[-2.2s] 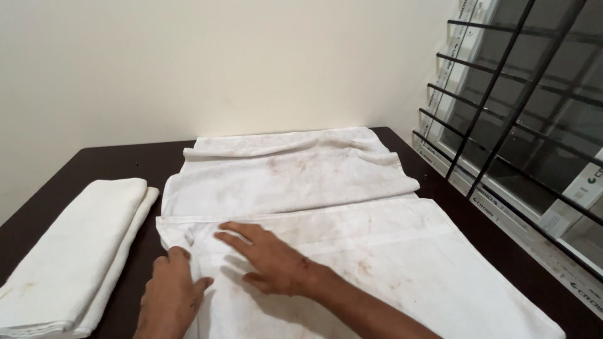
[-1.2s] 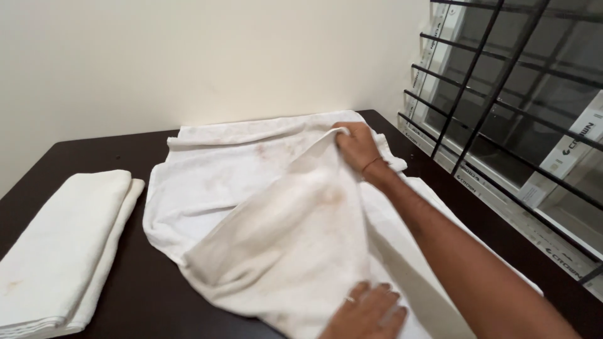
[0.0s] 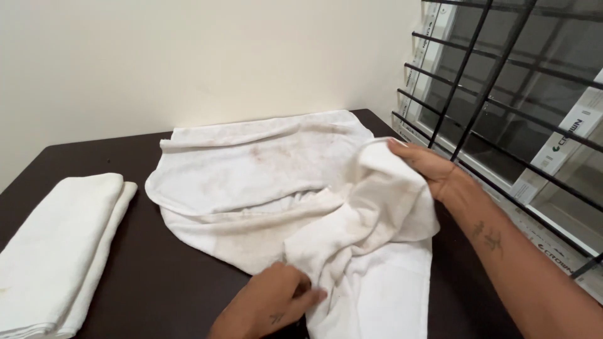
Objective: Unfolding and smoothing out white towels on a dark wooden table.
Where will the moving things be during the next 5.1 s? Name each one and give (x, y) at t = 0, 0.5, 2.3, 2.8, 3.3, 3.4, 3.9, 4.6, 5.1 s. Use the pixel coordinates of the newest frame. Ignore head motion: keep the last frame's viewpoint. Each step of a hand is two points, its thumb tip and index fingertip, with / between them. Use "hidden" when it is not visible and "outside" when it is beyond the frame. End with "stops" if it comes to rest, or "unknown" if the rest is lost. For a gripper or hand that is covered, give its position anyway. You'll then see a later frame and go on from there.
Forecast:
stained white towel: (306, 207) (300, 203) (288, 212) (283, 192) (287, 197) (286, 193) (279, 183) (275, 185) (274, 187)
left hand: (322, 296)/(303, 303) (248, 226)/(267, 236) unknown
right hand: (388, 143)/(373, 154) (344, 322)/(316, 337) (420, 212)/(422, 203) (399, 167)/(404, 166) (409, 181)/(411, 183) (404, 172)/(406, 176) (362, 128)/(375, 117) (399, 203)/(427, 202) (453, 165)/(465, 160)

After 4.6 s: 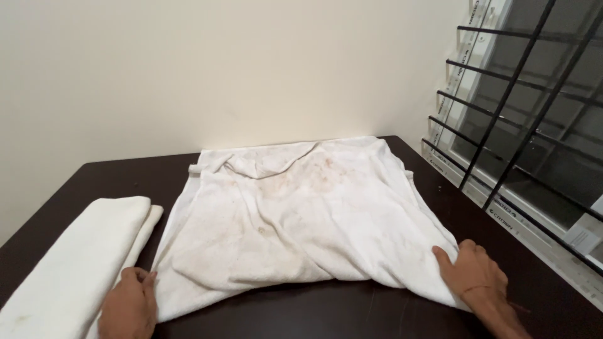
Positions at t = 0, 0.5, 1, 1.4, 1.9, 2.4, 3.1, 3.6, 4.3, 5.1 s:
stained white towel: (301, 221) (302, 225) (300, 233) (305, 179) (313, 138) (301, 194) (291, 229) (293, 228) (298, 212) (292, 224)
left hand: (155, 272)/(142, 279) (103, 262)/(116, 259) (128, 317)/(146, 282) (116, 168)/(114, 163) (97, 74)/(103, 93) (125, 91)/(116, 104) (171, 172)/(143, 149) (215, 331)/(199, 298) (150, 247)/(152, 241) (246, 283)/(253, 265)
right hand: (434, 248)/(463, 249) (494, 212)/(505, 206) (484, 316)/(463, 242) (492, 144)/(493, 135) (552, 61)/(538, 67) (488, 81)/(498, 89) (397, 142)/(404, 128) (447, 229)/(470, 232) (461, 202)/(461, 203) (434, 222)/(430, 222)

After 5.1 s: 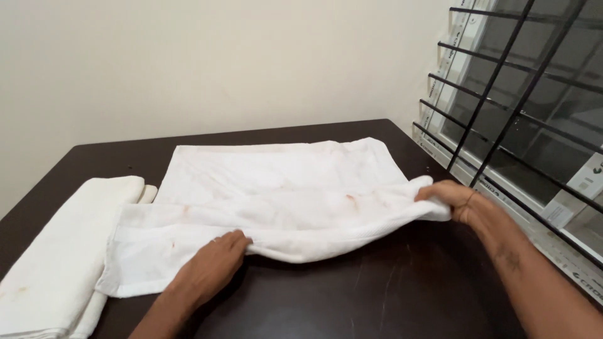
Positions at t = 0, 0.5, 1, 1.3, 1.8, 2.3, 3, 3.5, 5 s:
stained white towel: (283, 202) (281, 191) (284, 192) (290, 197) (278, 216) (272, 217) (291, 216) (303, 249) (297, 244)
left hand: (238, 257)/(245, 240) (265, 225)/(257, 204) (256, 237)/(265, 212) (233, 210)/(249, 196) outside/(257, 338) (199, 299)/(214, 283) (198, 296)/(207, 284) outside (195, 237)/(188, 238)
right hand: (417, 199)/(414, 199) (386, 194)/(389, 185) (395, 204)/(391, 187) (409, 203)/(405, 192) (416, 205)/(414, 204) (376, 163)/(388, 170) (463, 178)/(458, 179) (556, 305)/(574, 285) (359, 174)/(362, 153)

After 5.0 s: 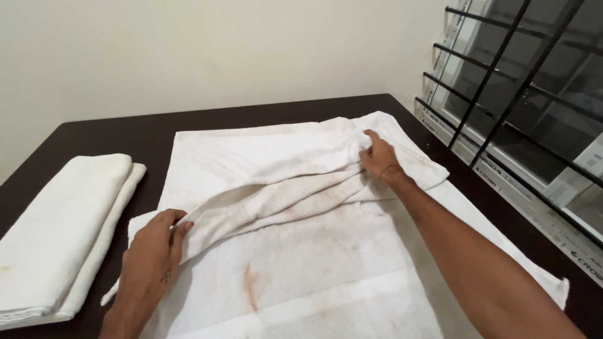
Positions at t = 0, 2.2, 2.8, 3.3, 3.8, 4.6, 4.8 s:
stained white towel: (297, 226) (307, 231) (302, 205) (306, 194) (300, 189) (307, 187) (304, 199)
left hand: (189, 221)/(181, 222) (168, 311)/(174, 290) (189, 184)/(163, 185) (180, 163)/(169, 171) (163, 129)/(159, 127) (224, 165)/(219, 167) (227, 187)/(222, 189)
right hand: (362, 154)/(366, 132) (548, 278)/(560, 264) (425, 154)/(429, 150) (409, 141)/(419, 140) (424, 118)/(433, 108) (392, 140)/(394, 138) (428, 166)/(427, 162)

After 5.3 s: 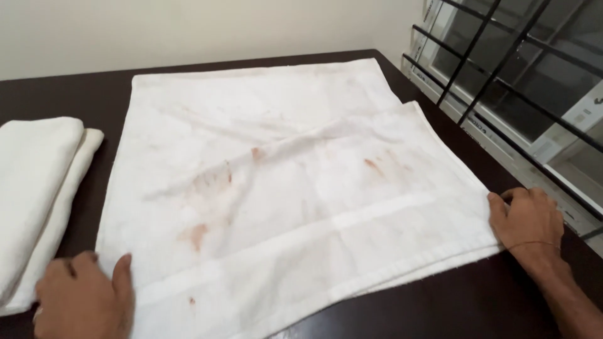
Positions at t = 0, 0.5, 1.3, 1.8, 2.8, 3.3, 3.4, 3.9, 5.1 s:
stained white towel: (283, 179) (284, 195) (281, 189) (286, 185) (269, 180) (268, 172) (267, 172) (258, 168) (282, 165)
left hand: (129, 265)/(92, 261) (125, 320)/outside (88, 300)/(50, 300) (95, 236)/(80, 236) (97, 131)/(99, 131) (118, 114)/(114, 117) (116, 106)/(112, 109) (92, 112)/(88, 108) (136, 168)/(108, 178)
right hand: (492, 199)/(510, 200) (507, 199)/(509, 203) (499, 205)/(505, 199) (451, 174)/(461, 173) (407, 93)/(414, 97) (389, 92)/(394, 81) (391, 89)/(386, 75) (380, 82)/(387, 66) (398, 125)/(423, 114)

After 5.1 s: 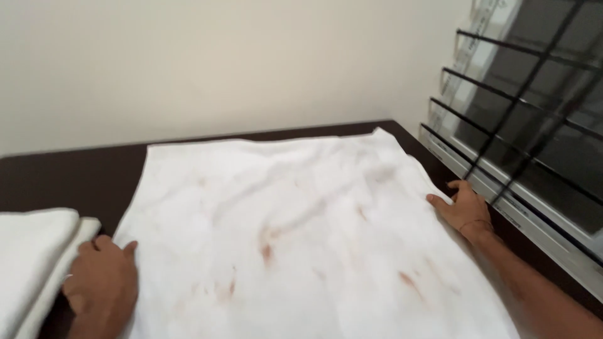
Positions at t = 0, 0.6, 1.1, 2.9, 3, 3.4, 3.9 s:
stained white towel: (297, 245) (319, 273) (303, 268) (309, 310) (309, 325) (300, 316) (300, 316)
left hand: (135, 251)/(103, 262) (106, 325)/outside unknown
right hand: (427, 201)/(454, 188) (512, 265)/(539, 263) (541, 296)/(572, 289) unknown

